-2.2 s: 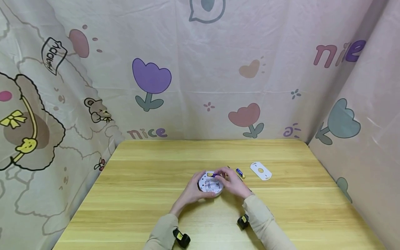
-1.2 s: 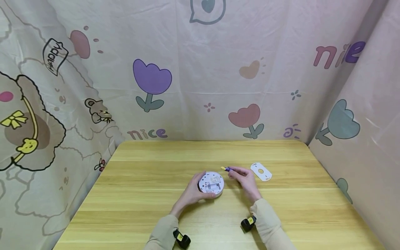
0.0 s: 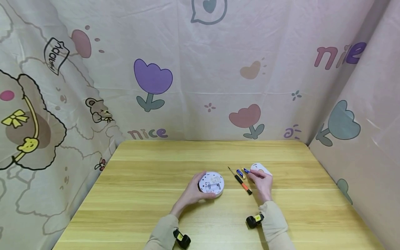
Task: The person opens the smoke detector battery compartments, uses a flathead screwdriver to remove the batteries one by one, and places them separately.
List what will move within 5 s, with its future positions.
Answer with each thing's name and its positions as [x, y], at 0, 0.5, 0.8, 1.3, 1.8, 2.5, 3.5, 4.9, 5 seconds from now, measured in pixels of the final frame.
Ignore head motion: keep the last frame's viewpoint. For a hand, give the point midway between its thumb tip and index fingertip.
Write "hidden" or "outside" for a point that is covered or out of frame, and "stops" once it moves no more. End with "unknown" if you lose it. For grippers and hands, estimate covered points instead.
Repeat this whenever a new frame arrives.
right hand: [247, 173] [246, 176] [246, 177] [246, 177] [246, 176] [248, 175] [263, 177] stops

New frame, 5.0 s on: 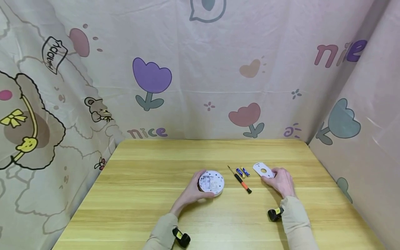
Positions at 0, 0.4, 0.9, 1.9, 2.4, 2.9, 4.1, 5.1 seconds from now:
white oval cover plate: [263, 170] [261, 167] [247, 168] [215, 179] [211, 182] stops
right hand: [265, 177] [264, 174] [250, 174] [216, 185] [213, 186] stops

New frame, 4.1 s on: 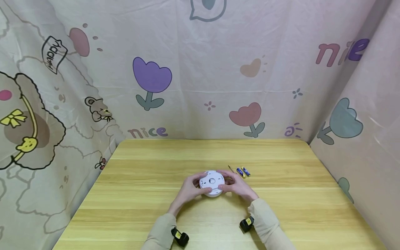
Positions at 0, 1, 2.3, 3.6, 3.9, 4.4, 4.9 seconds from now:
left hand: [206, 184] [204, 183] [203, 182] [200, 180] [198, 178] [198, 176] [200, 180]

